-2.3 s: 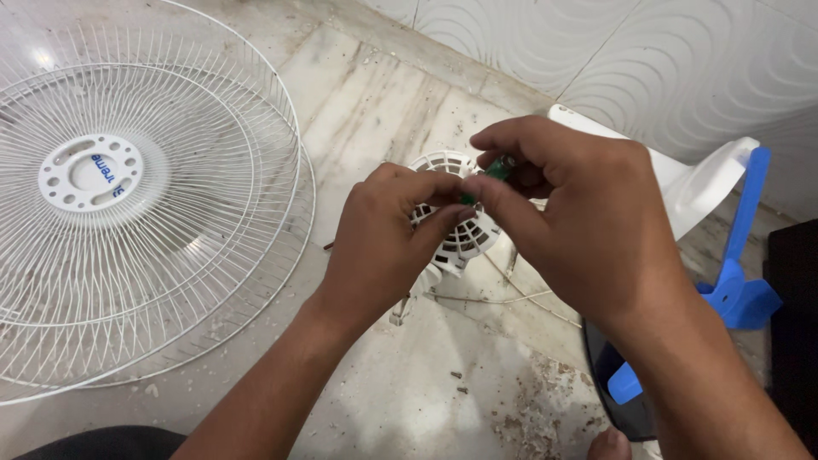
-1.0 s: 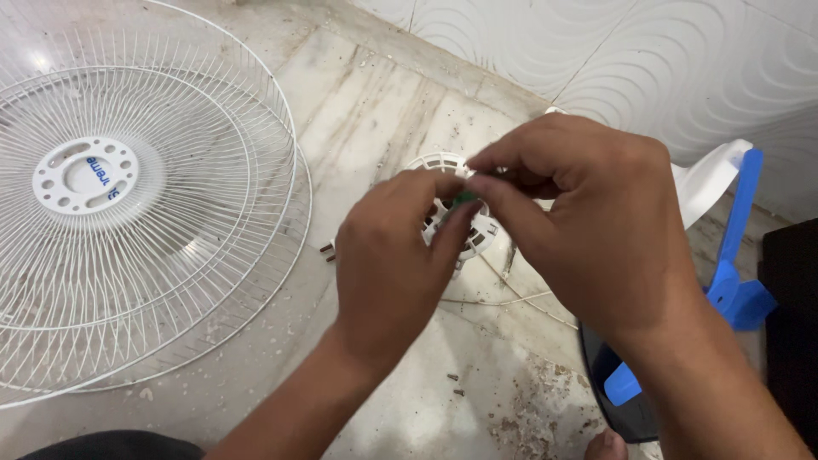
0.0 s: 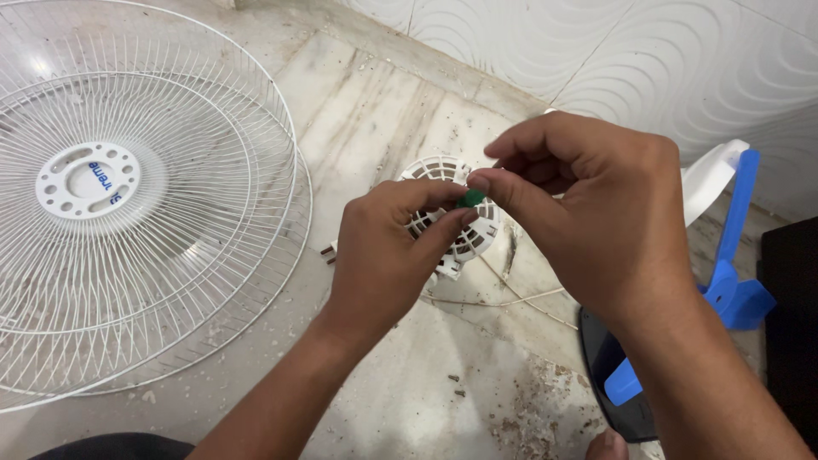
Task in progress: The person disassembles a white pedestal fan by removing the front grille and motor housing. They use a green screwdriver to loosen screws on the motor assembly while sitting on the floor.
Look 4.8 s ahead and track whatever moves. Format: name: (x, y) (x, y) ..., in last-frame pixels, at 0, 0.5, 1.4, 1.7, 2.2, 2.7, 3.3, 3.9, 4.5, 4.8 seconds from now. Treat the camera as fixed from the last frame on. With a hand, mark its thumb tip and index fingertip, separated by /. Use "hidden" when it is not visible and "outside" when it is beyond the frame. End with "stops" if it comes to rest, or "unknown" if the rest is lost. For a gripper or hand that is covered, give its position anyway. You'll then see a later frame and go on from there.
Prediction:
left hand: (470, 212)/(470, 195) (461, 207)/(466, 187) (467, 212)/(473, 177) (467, 214)/(471, 186) (467, 216)/(474, 189) (467, 223)/(470, 197) (457, 214)/(473, 188) (458, 199)/(472, 181) (457, 210)/(473, 193) (457, 211)/(472, 192)
right hand: (483, 172)/(496, 161) (484, 179)/(494, 165) (489, 186)/(485, 170) (485, 184)/(491, 175) (483, 186)/(491, 170) (486, 180)/(496, 167) (471, 183)/(487, 173) (480, 173)/(499, 164) (475, 185)/(492, 177) (477, 194)/(491, 189)

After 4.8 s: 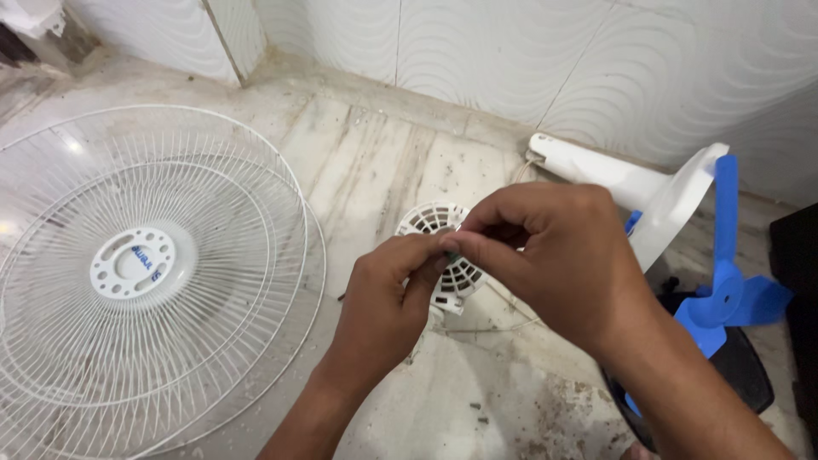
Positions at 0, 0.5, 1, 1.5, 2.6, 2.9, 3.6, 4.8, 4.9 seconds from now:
green screwdriver: (451, 254) (452, 256) (451, 253) (452, 255) (554, 429) (549, 445) (540, 440) outside outside
white fan motor assembly: (438, 259) (438, 259) (438, 259) (438, 259) (438, 259) (438, 259) (438, 259) (442, 224) (432, 226)
left hand: (445, 256)/(457, 237) (448, 260)/(460, 240) (452, 259)/(459, 237) (449, 263)/(451, 237) outside outside outside/(240, 444) (438, 282)/(397, 238) (419, 279)/(396, 252)
right hand: (456, 242)/(470, 235) (457, 244)/(468, 235) (460, 246)/(463, 236) (454, 243)/(463, 228) (592, 432)/(590, 412) (581, 445)/(581, 432) (569, 437)/(570, 430) outside outside

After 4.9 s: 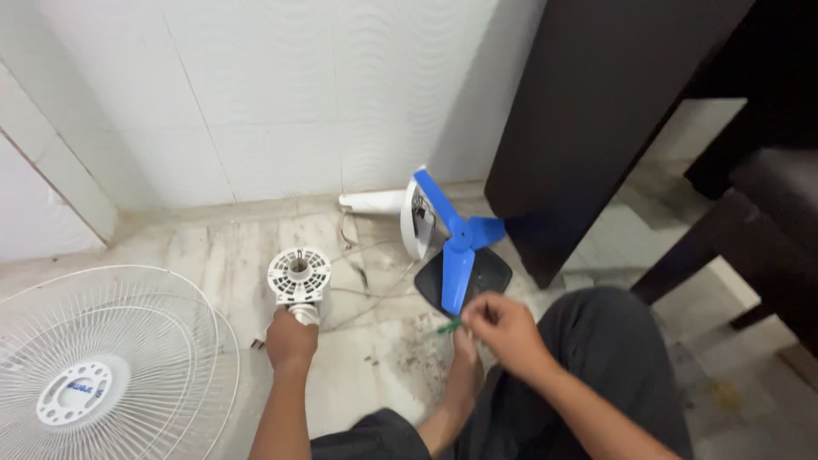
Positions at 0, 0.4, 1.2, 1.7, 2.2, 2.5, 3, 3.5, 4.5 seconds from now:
green screwdriver: (450, 327) (435, 310) (484, 346) (400, 361) (361, 368) (358, 367) (358, 363) (361, 365) (357, 372)
white fan motor assembly: (299, 281) (319, 300) (339, 362) (351, 379) (349, 391) stops
left hand: (313, 324)/(290, 316) (335, 339)/(310, 325) (360, 411)/(331, 402) (384, 410)/(315, 392) (357, 396)/(345, 377) (358, 393)/(349, 376) (364, 388)/(351, 369) (354, 385)/(351, 371) (358, 384)/(358, 372)
right hand: (469, 318)/(469, 319) (458, 298)/(457, 298) (510, 341)/(509, 338) (417, 353)/(412, 339) (364, 363)/(359, 350) (360, 362)/(354, 350) (362, 358)/(352, 346) (369, 357)/(359, 342) (361, 368)/(349, 354)

